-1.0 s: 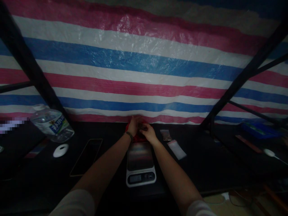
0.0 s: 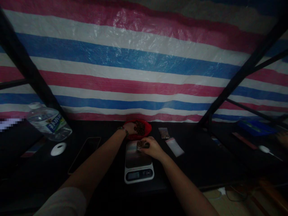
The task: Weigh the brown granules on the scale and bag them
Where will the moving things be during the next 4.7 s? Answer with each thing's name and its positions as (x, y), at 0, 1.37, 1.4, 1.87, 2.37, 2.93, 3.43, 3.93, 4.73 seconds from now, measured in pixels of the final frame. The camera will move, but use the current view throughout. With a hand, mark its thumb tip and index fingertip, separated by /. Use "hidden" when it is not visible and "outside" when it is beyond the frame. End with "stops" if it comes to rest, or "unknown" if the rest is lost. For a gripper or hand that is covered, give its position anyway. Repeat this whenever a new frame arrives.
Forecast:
left hand: (137, 133)/(137, 131) (139, 132)/(140, 131) (139, 132)/(141, 131) (142, 150)/(144, 149) (143, 148)/(144, 146) (135, 144)/(137, 145) unknown
right hand: (141, 150)/(140, 142) (155, 135)/(153, 134) stops

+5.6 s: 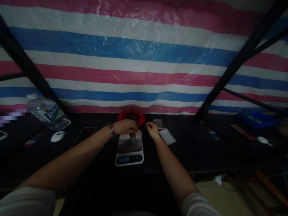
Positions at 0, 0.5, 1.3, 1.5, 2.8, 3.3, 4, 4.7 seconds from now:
small clear plastic cup: (132, 136) (132, 136) (132, 136) (132, 136) (132, 136) (132, 135) (127, 133) (126, 133)
left hand: (136, 132)/(138, 135) (136, 133)/(135, 137) (130, 132)/(133, 133) (130, 130)/(133, 130) (131, 134)/(130, 134) (131, 133)/(131, 127) (128, 136)/(129, 124) (116, 126)/(120, 126)
right hand: (147, 125)/(144, 125) (147, 125)/(145, 125) (147, 125)/(144, 125) (147, 125)/(144, 125) (146, 125)/(143, 125) (146, 125)/(144, 125) (162, 139)/(162, 136) (164, 140)/(161, 139)

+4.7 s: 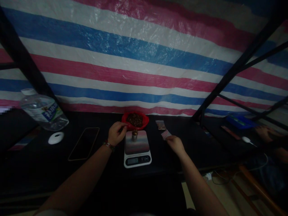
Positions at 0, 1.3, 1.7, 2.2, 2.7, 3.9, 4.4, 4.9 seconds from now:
small clear zip bag: (166, 136) (126, 124) (127, 124) (125, 122) (128, 127) (127, 129) (127, 131) (121, 125)
left hand: (126, 127)/(128, 126) (126, 126)/(127, 127) (127, 127)/(127, 129) (128, 127)/(128, 129) (128, 128)/(128, 128) (130, 131)/(130, 132) (129, 135)/(132, 122) (126, 128)/(125, 119)
right hand: (169, 140)/(165, 140) (127, 132)/(127, 127) (129, 129)/(128, 125) (130, 128)/(127, 126) (129, 128)/(129, 129) (131, 129)/(127, 127) (129, 133)/(127, 129) (138, 120)/(135, 118)

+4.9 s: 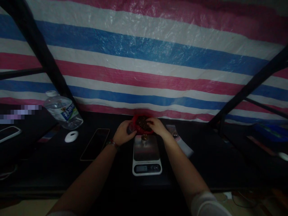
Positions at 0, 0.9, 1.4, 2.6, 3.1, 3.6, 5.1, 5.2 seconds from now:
small clear zip bag: (130, 128) (131, 128) (137, 138) (141, 137) (143, 138) (139, 137) (131, 130) (132, 130)
handful of brown granules: hidden hidden hidden (147, 124) (156, 134) (154, 143) (149, 146) (149, 146)
left hand: (136, 132)/(135, 123) (135, 131)/(134, 125) (142, 144)/(142, 134) (146, 143)/(145, 136) (149, 143)/(147, 135) (145, 143)/(143, 136) (137, 131)/(137, 129) (137, 131)/(137, 129)
right hand: (148, 123)/(145, 122) (145, 128)/(140, 127) (145, 126)/(142, 123) (147, 125)/(145, 123) (155, 137)/(153, 135) (153, 145)/(150, 143) (151, 128)/(147, 125) (151, 127)/(147, 126)

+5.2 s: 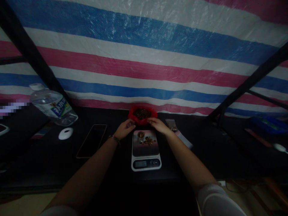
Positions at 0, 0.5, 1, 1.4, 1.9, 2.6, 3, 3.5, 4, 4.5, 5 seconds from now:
small clear plastic cup: (141, 136) (141, 136) (141, 136) (141, 136) (141, 136) (141, 137) (145, 133) (149, 127) (145, 130) (144, 129) (164, 122)
small clear zip bag: (130, 125) (127, 123) (127, 122) (127, 122) (127, 121) (124, 127) (124, 128) (139, 129) (137, 131) (137, 130) (127, 125)
left hand: (135, 126)/(135, 124) (133, 122)/(132, 122) (134, 123)/(131, 120) (133, 123)/(131, 117) (134, 124)/(128, 117) (132, 130)/(121, 125) (130, 131)/(122, 126) (143, 135)/(142, 123) (144, 135)/(142, 124) (143, 134)/(142, 123) (133, 125)/(127, 115)
right hand: (150, 122)/(146, 121) (139, 128)/(139, 132) (150, 127)/(153, 132) (153, 121)/(151, 116) (156, 122)/(153, 118) (141, 141)/(141, 133) (143, 136)/(143, 129) (147, 131)/(147, 122) (145, 132)/(144, 126) (146, 132)/(145, 120) (161, 125)/(160, 118)

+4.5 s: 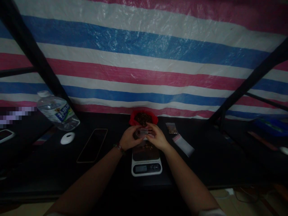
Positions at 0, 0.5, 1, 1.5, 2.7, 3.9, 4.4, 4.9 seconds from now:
small clear plastic cup: (144, 132) (163, 126) (162, 127) stops
small clear zip bag: (137, 134) (127, 128) (130, 128) (133, 128) (135, 131) (134, 130) (135, 132) (133, 130)
handful of brown granules: (148, 146) (148, 146) (148, 146) (151, 144) (139, 130) (146, 143) (140, 131) hidden
left hand: (143, 138)/(142, 127) (133, 129)/(128, 119) (136, 129)/(131, 119) (138, 131)/(133, 119) (140, 137)/(139, 126) (138, 135)/(138, 128) (140, 138)/(140, 129) (138, 135)/(138, 127)
right hand: (146, 136)/(145, 123) (162, 128)/(160, 122) (159, 132)/(160, 123) (151, 150)/(148, 142) (138, 130)/(135, 130) (145, 146)/(143, 145) (139, 132)/(136, 131) (141, 141)/(139, 139)

